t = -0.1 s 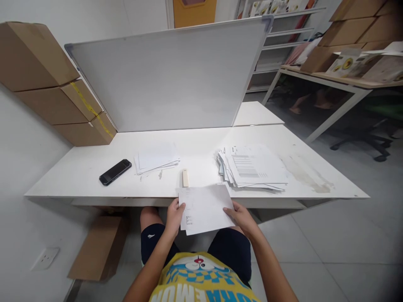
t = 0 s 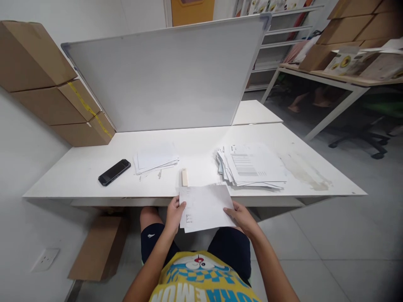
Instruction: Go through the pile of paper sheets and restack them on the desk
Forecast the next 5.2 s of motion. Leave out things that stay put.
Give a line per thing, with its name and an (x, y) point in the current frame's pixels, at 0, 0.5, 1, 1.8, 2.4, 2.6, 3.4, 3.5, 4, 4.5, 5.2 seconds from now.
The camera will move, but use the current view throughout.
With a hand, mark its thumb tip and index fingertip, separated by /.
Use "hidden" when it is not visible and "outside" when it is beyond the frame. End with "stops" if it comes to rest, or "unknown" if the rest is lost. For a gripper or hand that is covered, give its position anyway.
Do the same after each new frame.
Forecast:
white paper set with small printed marks: (206, 207) (208, 205) (209, 204) (208, 203) (213, 200) (214, 197) (234, 181) (247, 169) (242, 160) (247, 155) (247, 138)
thick untidy paper stack: (251, 167) (251, 167) (251, 167) (251, 167) (251, 167) (251, 167) (251, 167) (251, 167) (251, 167) (245, 161) (246, 150)
left hand: (187, 201)/(184, 197) (187, 201)/(180, 189) (186, 202)/(181, 187) (186, 196)/(190, 185) (182, 198)/(190, 187) (185, 198)/(190, 187) (167, 165)/(163, 156) (165, 163)/(161, 156) (161, 162)/(162, 163) (144, 159)/(147, 165) (158, 163)/(159, 163)
right hand: (223, 208)/(221, 203) (224, 209)/(222, 207) (223, 205)/(223, 205) (223, 204)/(222, 204) (224, 207)/(222, 205) (224, 207)/(222, 205) (258, 187)/(256, 182) (270, 175)/(269, 170) (231, 183)/(246, 173) (231, 176)/(242, 164) (235, 171)/(254, 167)

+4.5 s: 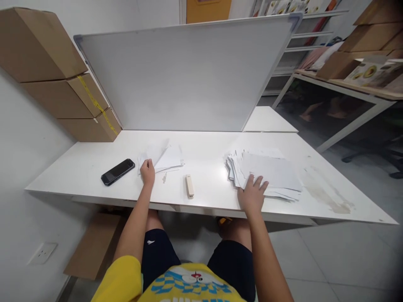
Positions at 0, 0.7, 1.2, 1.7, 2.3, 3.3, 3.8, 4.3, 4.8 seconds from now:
white paper set with small printed marks: (269, 170) (273, 150) stops
white paper set with printed text: hidden hidden hidden (169, 159) (163, 158) (166, 166) (183, 196) (208, 187) (230, 189)
thick untidy paper stack: (263, 175) (263, 162) (263, 157) (261, 151) stops
left hand: (150, 160)/(152, 167) (164, 166)/(165, 165) (174, 173)/(170, 161) (162, 164)/(162, 163) (172, 171)/(168, 163) (164, 169)/(167, 162) (174, 205)/(172, 196) (191, 204)/(185, 195) (203, 196)/(200, 182)
right hand: (241, 186)/(253, 174) (246, 181)/(266, 179) (245, 174)/(260, 172) (247, 166)/(256, 162) (249, 173)/(249, 169) (254, 174)/(250, 169) (224, 202)/(208, 193) (236, 197)/(233, 188) (249, 201)/(248, 193)

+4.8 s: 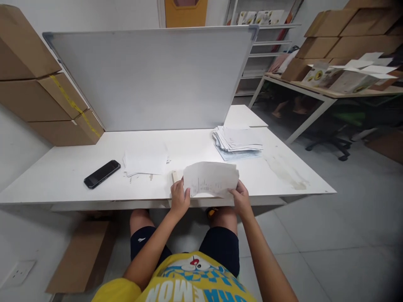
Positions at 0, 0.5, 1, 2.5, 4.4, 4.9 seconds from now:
white paper set with printed text: (211, 180) (208, 187) (191, 189) (195, 205) hidden (234, 142)
left hand: (188, 188)/(184, 176) (185, 189)/(178, 177) (165, 199)/(160, 189) (176, 207)/(170, 196) (169, 182)/(165, 172) (170, 184)/(165, 175)
right hand: (227, 188)/(226, 181) (224, 186)/(224, 182) (214, 193)/(210, 187) (219, 201)/(214, 191) unknown

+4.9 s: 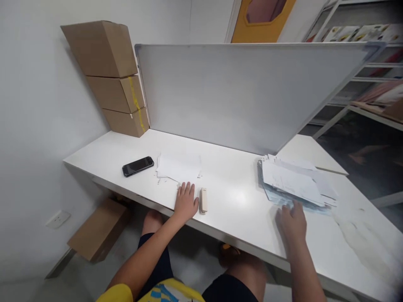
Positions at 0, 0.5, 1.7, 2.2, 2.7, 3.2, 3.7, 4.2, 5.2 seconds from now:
white paper set with printed border: hidden (180, 163) (199, 168) (194, 162) (191, 189) (186, 227) (196, 231) (194, 223) (238, 208)
left hand: (196, 196)/(194, 184) (189, 176)/(178, 163) (184, 166)/(183, 158) (182, 159)/(185, 156) unknown
right hand: (281, 206)/(289, 198) (278, 211)/(282, 205) unknown

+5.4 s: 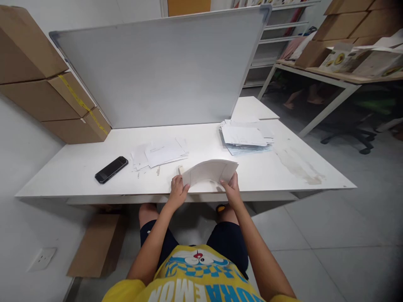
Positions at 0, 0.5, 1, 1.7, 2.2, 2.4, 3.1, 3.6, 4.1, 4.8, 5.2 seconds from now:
white paper set with printed border: (209, 172) (193, 200) (203, 202) (203, 192) (211, 194) (210, 196) (256, 166) (241, 135) stops
white paper set with faint print: (165, 152) (165, 152) (165, 152) (165, 152) (165, 152) (165, 152) (165, 152) (165, 152) (172, 153) (191, 150) (186, 153)
left hand: (189, 184)/(190, 176) (176, 210)/(178, 207) (186, 208)/(189, 211) (187, 194)/(190, 200) (187, 197)/(190, 200) (186, 197)/(191, 201) (182, 176)/(182, 172) (164, 167)/(157, 160) (163, 167)/(162, 163) (167, 164)/(167, 162) (168, 165)/(164, 159)
right hand: (221, 179)/(229, 166) (219, 202)/(222, 185) (229, 202)/(227, 187) (187, 192)/(182, 181) (186, 194)/(182, 184) (185, 194)/(181, 182) (260, 183)/(256, 178) (238, 147)/(232, 141) (225, 159)/(218, 153) (201, 162)/(200, 156) (200, 163)/(195, 159)

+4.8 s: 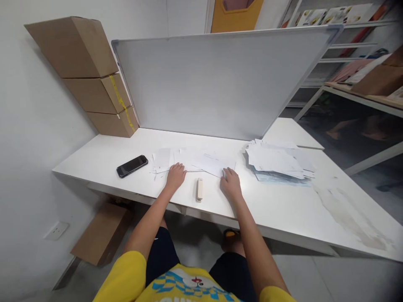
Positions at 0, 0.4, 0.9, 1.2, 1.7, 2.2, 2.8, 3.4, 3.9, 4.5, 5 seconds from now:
white paper set with faint print: (214, 163) (208, 165) (209, 164) (210, 164) (210, 160) (224, 166) (220, 203) (228, 204) (248, 195) (247, 199) (241, 200)
left hand: (185, 171)/(186, 168) (187, 172)/(184, 164) (187, 172)/(188, 163) (186, 171)/(186, 164) (186, 172)/(186, 164) (196, 179)/(193, 169) (218, 209)/(217, 201) (200, 205)/(193, 192) (222, 205)/(218, 201) (220, 202)/(214, 200) (218, 203)/(214, 200)
right hand: (223, 177)/(222, 170) (221, 178)/(215, 172) (203, 171)/(205, 162) (202, 168)/(205, 161) (204, 163)/(207, 158) (224, 187)/(231, 175) (247, 235)/(245, 209) (255, 218)/(254, 216) (270, 206)/(283, 189) (265, 209)/(266, 198) (260, 202)/(264, 187)

